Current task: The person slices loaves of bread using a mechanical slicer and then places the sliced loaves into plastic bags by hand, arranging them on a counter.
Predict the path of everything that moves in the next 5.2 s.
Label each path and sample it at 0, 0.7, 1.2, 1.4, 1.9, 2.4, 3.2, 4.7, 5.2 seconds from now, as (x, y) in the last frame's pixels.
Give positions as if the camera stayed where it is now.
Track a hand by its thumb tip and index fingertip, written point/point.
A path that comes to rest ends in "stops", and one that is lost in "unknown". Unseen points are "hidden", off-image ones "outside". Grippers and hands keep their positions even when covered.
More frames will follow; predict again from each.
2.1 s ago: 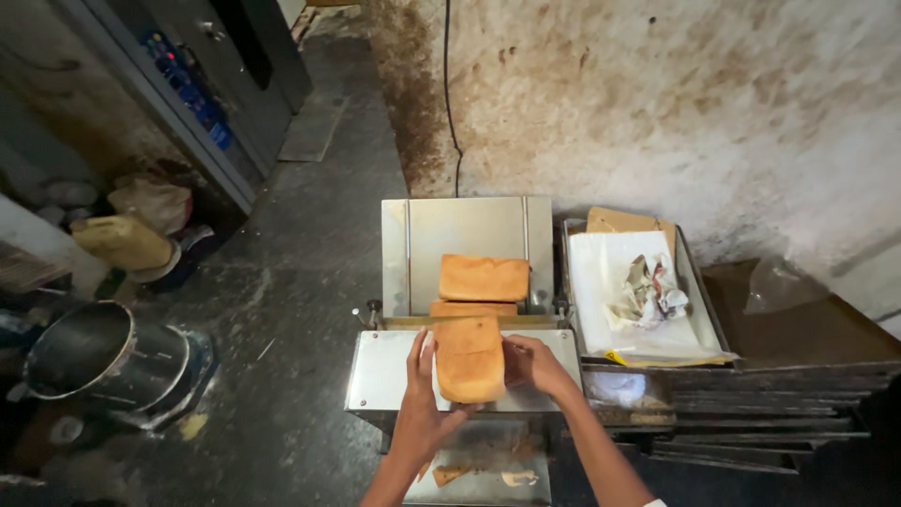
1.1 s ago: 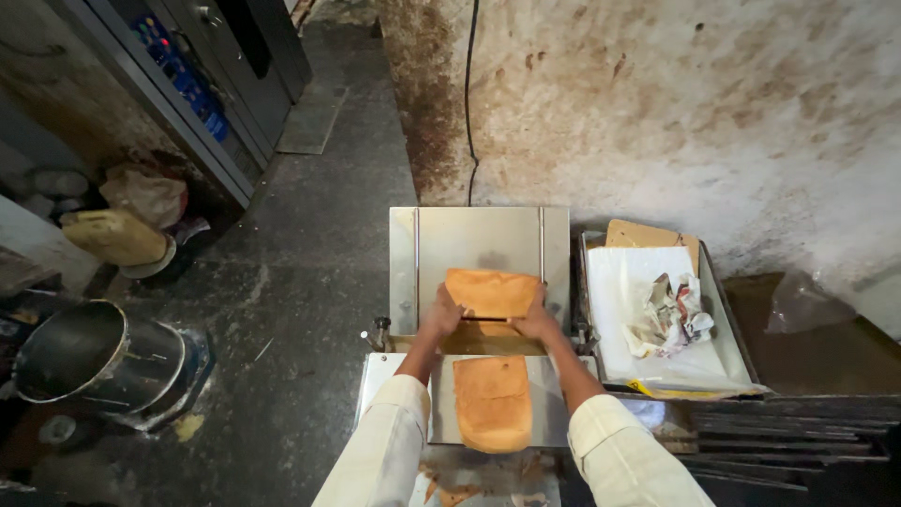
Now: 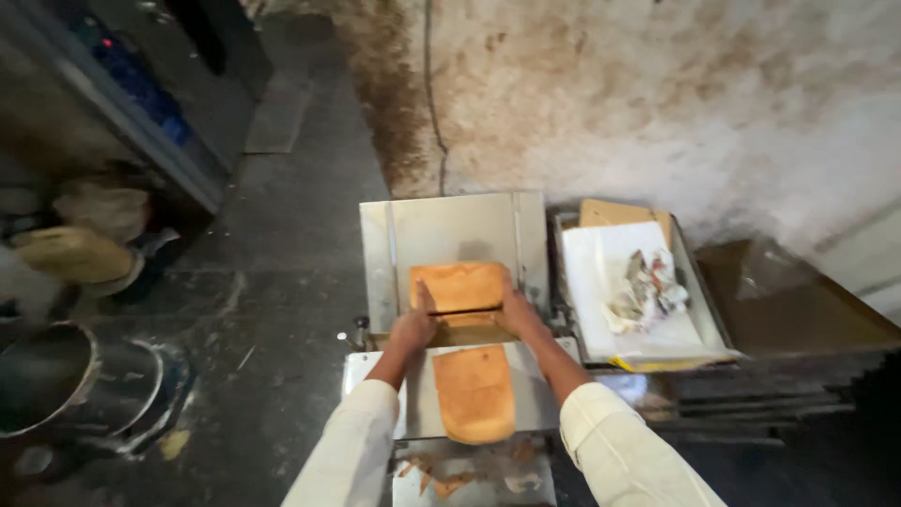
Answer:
golden bread loaf: (459, 286) (452, 342) stops
clear plastic bag: hidden hidden hidden hidden (602, 367) (602, 360) (596, 367) (593, 474) outside
left hand: (439, 322)/(414, 283) (649, 486)/(650, 453) (602, 406)/(595, 386) (605, 407)/(595, 387) (605, 412)/(612, 397) (597, 415)/(625, 382) (596, 419)/(606, 379) outside outside
right hand: (493, 319)/(510, 269) (630, 373)/(628, 362) (625, 373)/(622, 359) (623, 369)/(622, 363) (624, 366)/(623, 363) (620, 358)/(622, 359) (623, 367)/(624, 365) outside/(656, 499) outside

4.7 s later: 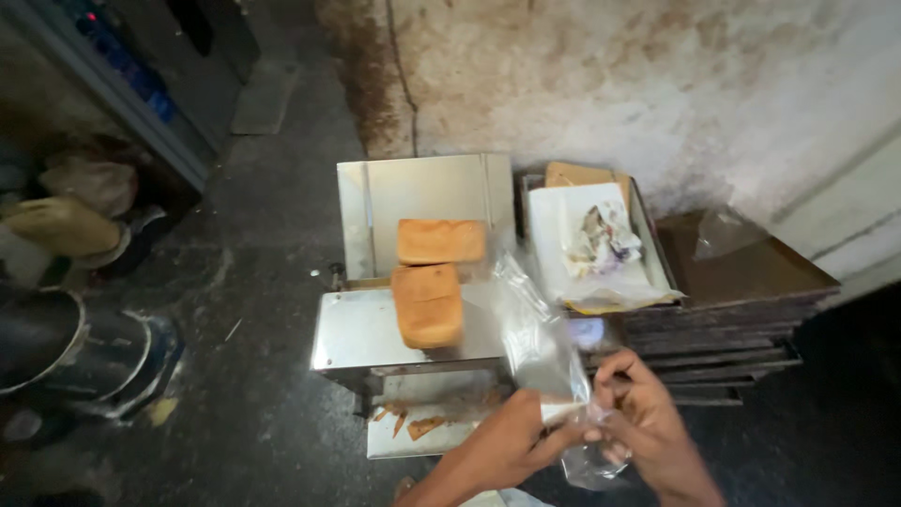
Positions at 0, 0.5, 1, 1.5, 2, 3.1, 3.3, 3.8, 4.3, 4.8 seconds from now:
sliced bread loaf: (428, 307) (428, 307) (428, 307) (428, 307) (428, 307) (428, 307) (428, 307) (426, 299) (638, 420) outside
clear plastic bag: (549, 359) (454, 406) (419, 474) (424, 386) (426, 360) (434, 294) (433, 295) (444, 300) (607, 382) outside
left hand: (589, 431)/(590, 426) (470, 430)/(461, 471) (425, 485)/(425, 445) (383, 309)/(390, 310) (403, 271)/(410, 286) (396, 311)/(391, 293) (390, 306)/(388, 297) (412, 268)/(405, 272) (526, 385)/(589, 380) outside
right hand: (596, 410)/(604, 386) (535, 458)/(531, 401) (491, 493)/(492, 481) (493, 286)/(488, 292) (477, 260)/(473, 276) (460, 295)/(457, 287) (459, 296)/(464, 290) (465, 278)/(456, 277) (628, 379)/(593, 345) outside

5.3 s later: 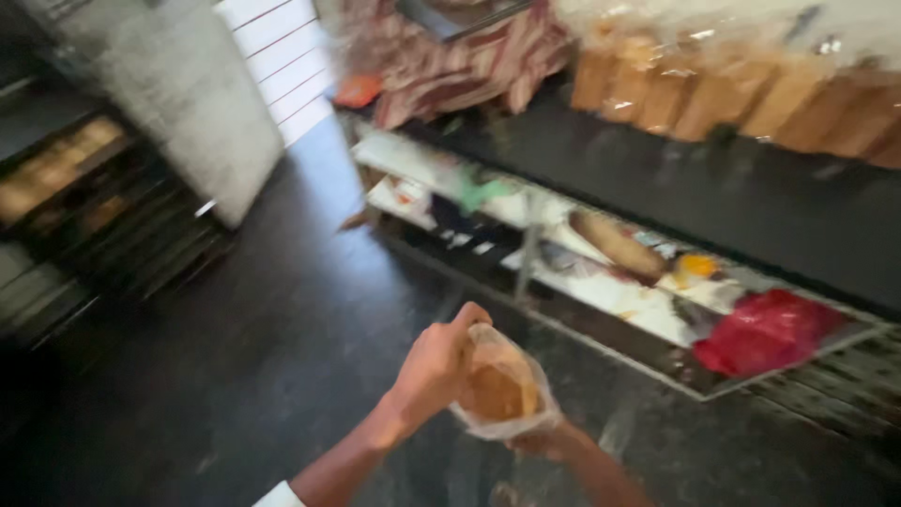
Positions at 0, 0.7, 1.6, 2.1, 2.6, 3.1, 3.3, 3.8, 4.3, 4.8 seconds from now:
sliced bread loaf: (497, 386) (545, 157) (604, 93) (603, 62) hidden hidden hidden hidden hidden hidden
clear plastic bag: (500, 386) (549, 136) (608, 80) (604, 57) hidden hidden hidden hidden hidden hidden
left hand: (475, 352)/(480, 330) (558, 128)/(559, 127) (592, 88)/(590, 65) (701, 145)/(718, 120) outside outside outside outside outside outside
right hand: (517, 395)/(483, 403) (618, 152)/(621, 168) (656, 102)/(646, 99) (706, 164)/(673, 155) outside outside outside outside outside outside

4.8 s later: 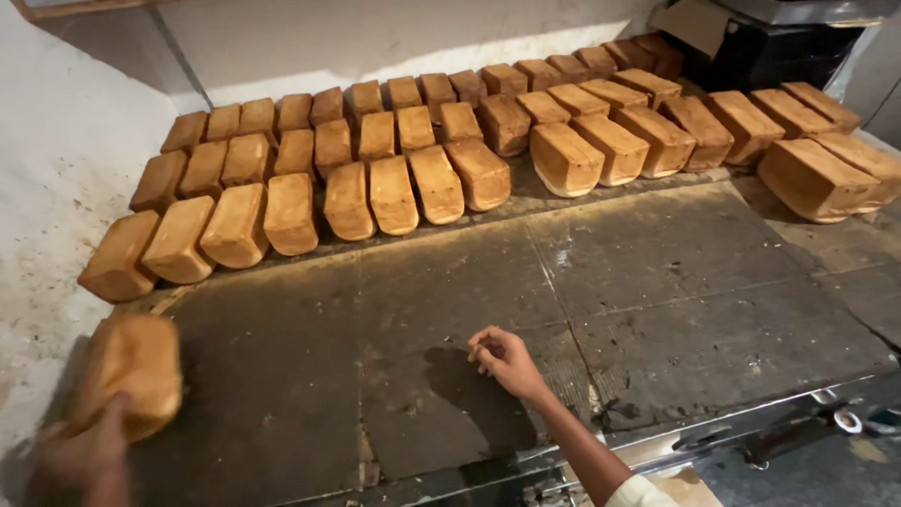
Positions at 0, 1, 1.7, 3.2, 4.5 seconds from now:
bread loaf with creased crust: (131, 373) outside outside hidden hidden
light golden bread loaf: (814, 180) (814, 180) (814, 180) outside outside
left hand: (124, 394)/(78, 417) outside/(865, 358) (815, 174)/(772, 151) outside outside
right hand: (479, 351)/(474, 347) outside outside outside unknown

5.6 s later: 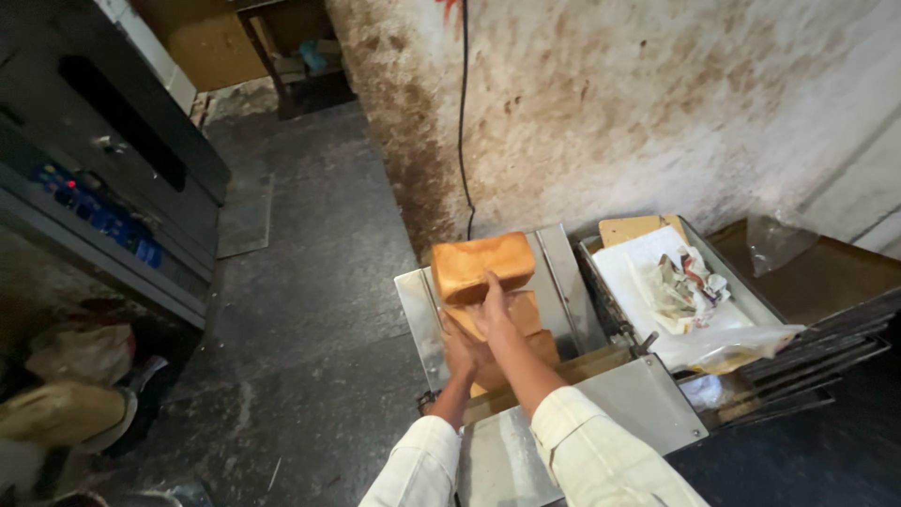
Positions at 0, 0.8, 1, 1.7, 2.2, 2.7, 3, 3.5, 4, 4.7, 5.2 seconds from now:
bread loaf with creased crust: (483, 265) (520, 223) stops
light golden bread loaf: (493, 318) (483, 306) (484, 304) (488, 305) (497, 246) stops
left hand: (493, 336)/(436, 309) (480, 319)/(432, 331) (480, 317)/(432, 331) (487, 325)/(443, 335) (488, 330)/(448, 313) (533, 440)/(513, 418) (514, 418)/(475, 412) (516, 395)/(493, 414) (532, 412)/(464, 405) (541, 414)/(474, 401) (540, 419)/(478, 401)
right hand: (489, 271)/(477, 269) (508, 306)/(528, 277) (511, 303)/(522, 274) (537, 309)/(545, 288) (607, 361)/(600, 344) (584, 448)/(580, 449) (554, 405)/(564, 376) (540, 386)/(549, 368) (540, 399)/(565, 372) (537, 405)/(547, 388) (540, 411)/(556, 379)

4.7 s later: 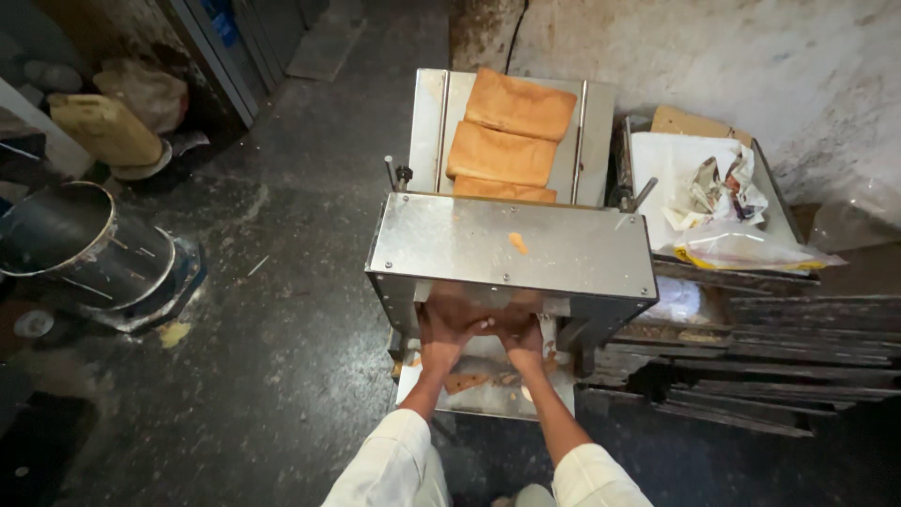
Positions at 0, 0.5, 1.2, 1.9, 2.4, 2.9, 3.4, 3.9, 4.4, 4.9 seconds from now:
browned bread loaf: (480, 313) (477, 314) (480, 314) (481, 312) (499, 346) (534, 286) (523, 255) (546, 243) (541, 252) (541, 252)
clear plastic bag: hidden hidden hidden hidden hidden hidden hidden (681, 280) (656, 273) (667, 277)
left hand: (488, 326)/(430, 298) (486, 331)/(435, 300) (488, 338)/(431, 299) (489, 335)/(428, 292) (499, 377)/(450, 313) (533, 346)/(517, 269) (534, 295)/(528, 242) (558, 305)/(553, 249) (674, 354)/(681, 333) (656, 302)/(650, 262)
right hand: (491, 325)/(507, 315) (490, 328)/(517, 308) (495, 328)/(524, 309) (493, 328)/(527, 303) (519, 369)/(532, 351) (572, 326)/(542, 317) (556, 294)/(540, 307) (672, 286)/(678, 281) (671, 278)/(681, 282) (686, 270)/(685, 277)

